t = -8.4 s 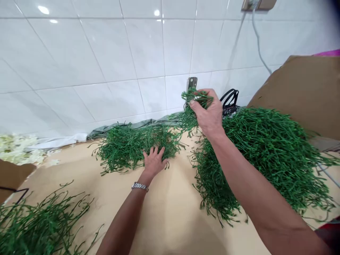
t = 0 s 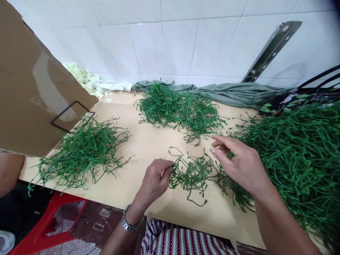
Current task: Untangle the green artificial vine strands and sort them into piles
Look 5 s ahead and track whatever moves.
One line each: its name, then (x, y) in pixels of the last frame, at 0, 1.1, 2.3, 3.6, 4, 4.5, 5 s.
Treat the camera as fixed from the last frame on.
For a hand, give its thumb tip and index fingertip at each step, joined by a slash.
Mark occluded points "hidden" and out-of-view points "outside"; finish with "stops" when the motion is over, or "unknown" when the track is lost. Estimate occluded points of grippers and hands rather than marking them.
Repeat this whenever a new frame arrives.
small bunch of green vine strands: (191, 174) (194, 168) (198, 179) (196, 183) (195, 186) (197, 178) (195, 192)
left hand: (171, 167)/(177, 170) (180, 163)/(179, 163) (194, 164)/(202, 167) (191, 174)/(196, 179) (192, 175)/(195, 181) (194, 184)/(191, 193) (201, 172)/(199, 179)
right hand: (209, 151)/(206, 137) (256, 129)/(253, 130) (208, 169)/(203, 167) (201, 178)/(197, 179) (197, 182)/(196, 181) (205, 184)/(204, 194) (198, 179)/(194, 164)

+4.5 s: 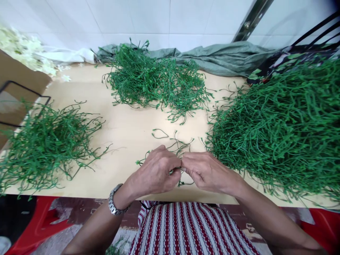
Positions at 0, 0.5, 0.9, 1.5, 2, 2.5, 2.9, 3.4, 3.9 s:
small bunch of green vine strands: (180, 161) (176, 178) (177, 178) (179, 185) (177, 181) (178, 179) (179, 180) (177, 179) (175, 179)
left hand: (177, 168)/(173, 178) (183, 156)/(181, 164) (180, 158)/(182, 164) (183, 165)/(183, 167) (162, 144)/(169, 140) (168, 149)/(168, 148) (170, 150)/(169, 150) (174, 160)/(171, 168) (171, 154)/(174, 155)
right hand: (188, 166)/(187, 176) (180, 163)/(176, 148) (182, 158)/(180, 159) (188, 157)/(187, 165) (189, 141)/(183, 146) (170, 148)/(171, 150) (175, 150)/(171, 150) (180, 157)/(184, 165) (182, 146)/(179, 152)

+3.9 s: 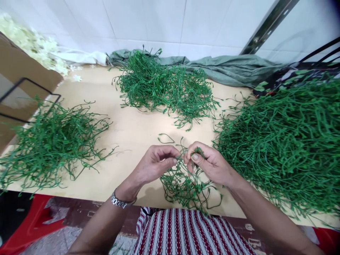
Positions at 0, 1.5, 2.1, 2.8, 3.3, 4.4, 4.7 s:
small bunch of green vine strands: (185, 187) (184, 192) (181, 185) (177, 183) (177, 186) (177, 185) (179, 183)
left hand: (181, 161)/(184, 162) (181, 176)/(169, 180) (173, 152)/(166, 158) (173, 147)/(171, 153) (174, 155)/(169, 163) (162, 140)/(158, 145) (169, 145)/(168, 149)
right hand: (192, 154)/(189, 159) (188, 168)/(184, 176) (189, 149)/(186, 153) (169, 156)/(174, 160) (174, 163)/(170, 170) (178, 165)/(183, 175) (175, 147)/(173, 150)

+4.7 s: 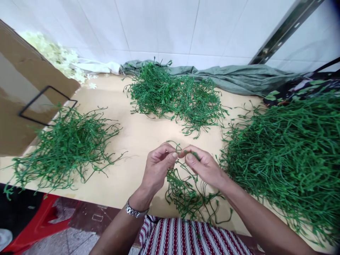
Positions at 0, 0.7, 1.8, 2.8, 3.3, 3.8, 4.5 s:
small bunch of green vine strands: (189, 194) (188, 192) (190, 191) (185, 193) (182, 199) (179, 191) (180, 191)
left hand: (179, 154)/(177, 158) (178, 153)/(176, 154) (178, 146)/(177, 146) (180, 169)/(177, 173) (183, 194)/(177, 205) (176, 162)/(176, 162) (175, 164)/(181, 169)
right hand: (184, 156)/(182, 159) (177, 163)/(172, 163) (178, 163)/(177, 162) (181, 167)/(180, 168) (182, 196)/(190, 200) (179, 156)/(178, 159) (182, 164)/(180, 162)

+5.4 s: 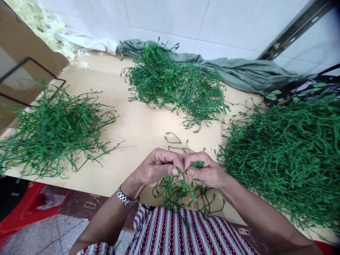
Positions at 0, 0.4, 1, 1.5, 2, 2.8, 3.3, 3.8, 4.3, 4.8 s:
small bunch of green vine strands: (182, 188) (182, 191) (182, 183) (183, 182) (181, 185) (173, 179) (175, 178) (177, 179) (176, 179) (173, 180)
left hand: (185, 172)/(186, 179) (184, 177)/(190, 184) (178, 152)/(177, 149) (183, 156)/(183, 150) (176, 166)/(178, 174) (179, 161)/(173, 164) (184, 152)/(181, 150) (182, 153)/(181, 150) (183, 158)/(179, 156) (180, 160)/(176, 165)
right hand: (186, 175)/(188, 181) (187, 178)/(184, 182) (180, 156)/(177, 153) (183, 157)/(180, 157) (199, 172)/(189, 172) (199, 172)/(204, 177) (179, 159)/(175, 155) (180, 159)/(176, 160) (182, 161)/(177, 159) (183, 162)/(178, 160)

